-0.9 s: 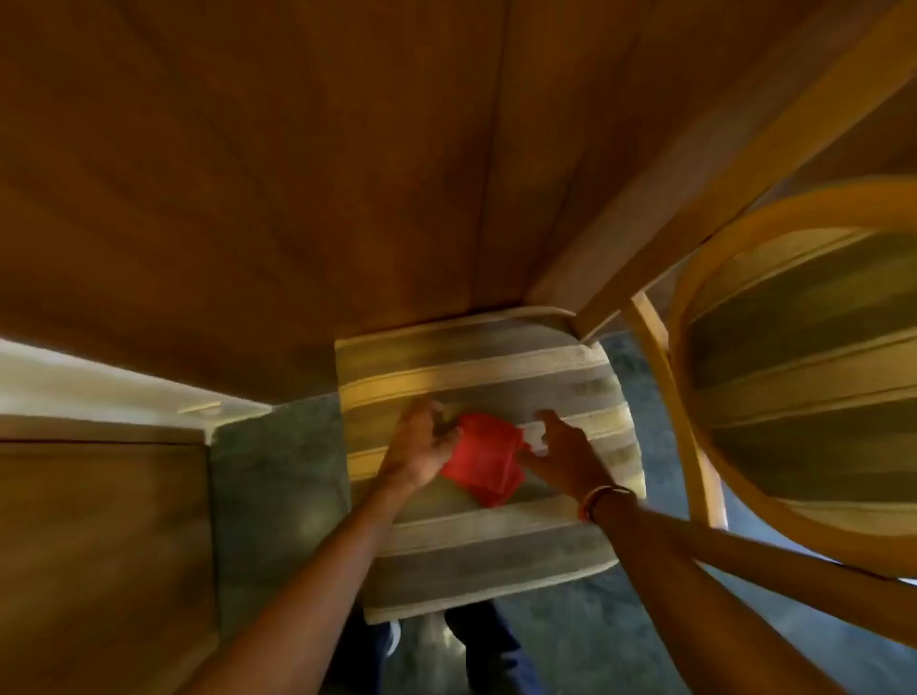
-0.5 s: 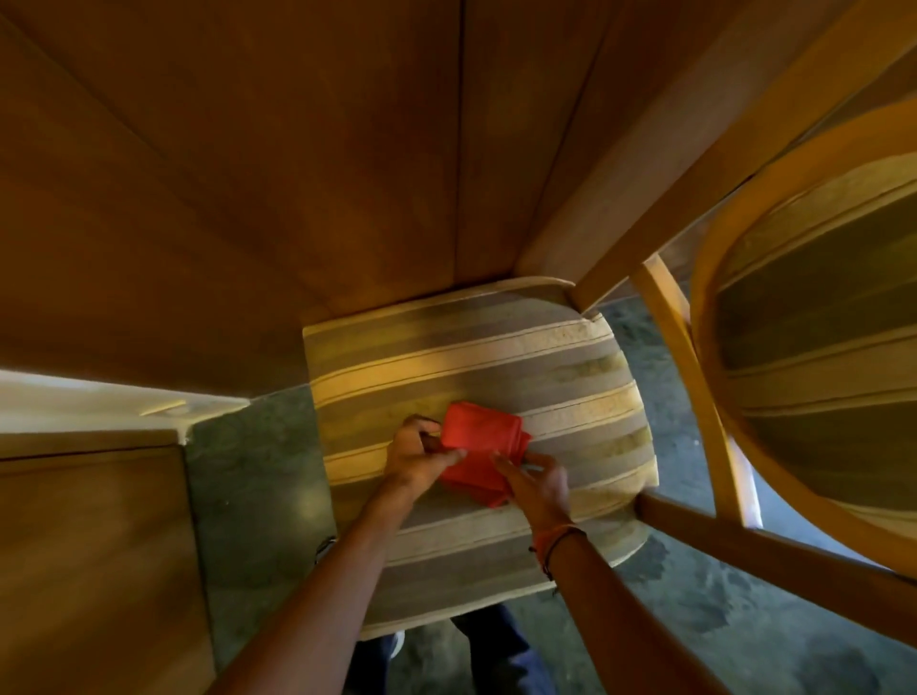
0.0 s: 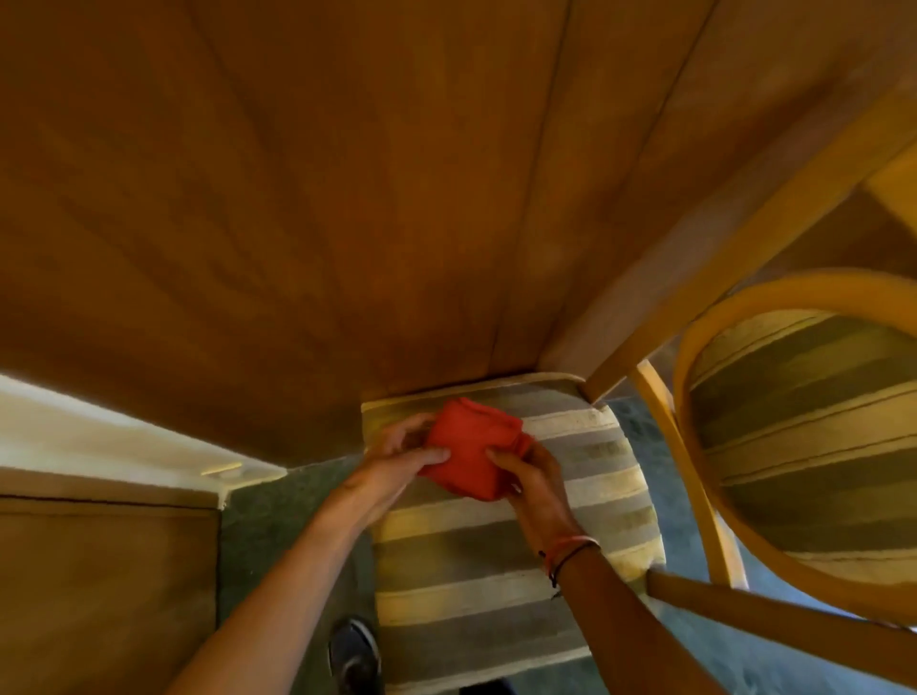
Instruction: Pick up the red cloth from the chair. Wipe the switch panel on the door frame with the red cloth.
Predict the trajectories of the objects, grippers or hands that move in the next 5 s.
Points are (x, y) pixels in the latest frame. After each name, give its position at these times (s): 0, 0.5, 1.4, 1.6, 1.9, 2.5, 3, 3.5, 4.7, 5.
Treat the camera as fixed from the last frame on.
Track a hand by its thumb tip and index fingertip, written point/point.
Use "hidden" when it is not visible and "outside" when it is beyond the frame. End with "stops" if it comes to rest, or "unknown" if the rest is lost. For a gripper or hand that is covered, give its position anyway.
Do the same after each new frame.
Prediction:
folded red cloth: (474, 449) outside hidden hidden hidden hidden hidden hidden hidden hidden
left hand: (446, 458)/(445, 422) outside unknown
right hand: (483, 455)/(493, 431) (47, 207)/outside unknown

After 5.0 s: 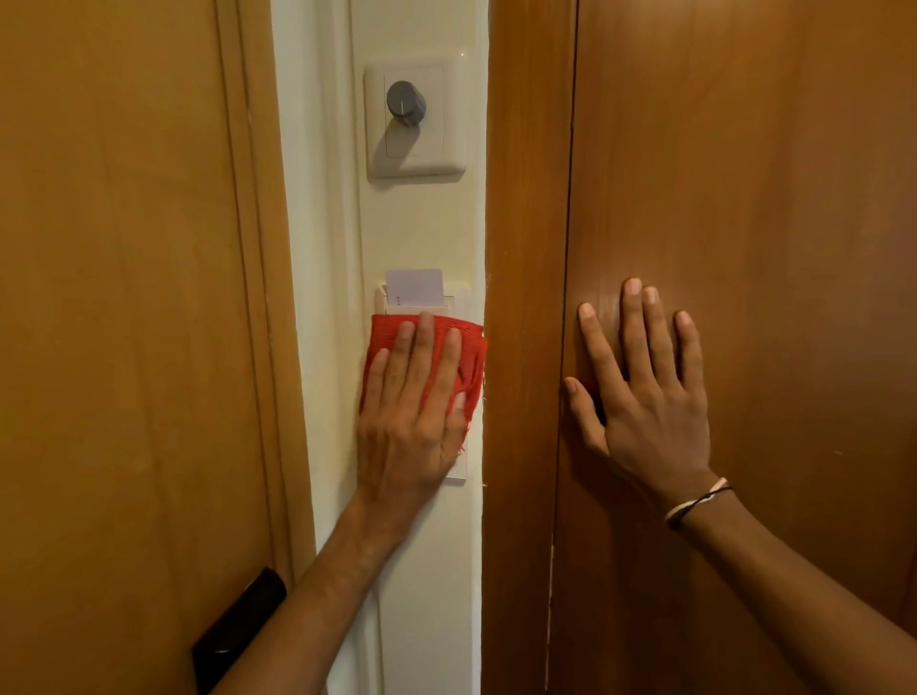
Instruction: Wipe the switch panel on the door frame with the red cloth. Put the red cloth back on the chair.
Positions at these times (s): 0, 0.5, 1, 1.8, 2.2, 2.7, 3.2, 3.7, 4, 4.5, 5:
folded red cloth: (426, 371) (410, 376) (411, 369) (410, 386) (421, 397) (431, 411) (498, 415) (906, 508) outside outside outside
left hand: (461, 392)/(445, 335) (444, 398)/(425, 341) (443, 384)/(419, 327) (444, 400)/(416, 345) (454, 411)/(429, 361) (407, 402)/(384, 363) (471, 389)/(442, 358) (866, 493)/(829, 436) outside outside outside
right hand: (572, 374)/(598, 301) (573, 373)/(600, 301) (571, 375)/(598, 302) (572, 375)/(599, 304) (572, 378)/(601, 303) (476, 407)/(489, 393) (526, 393)/(535, 389) outside outside outside outside

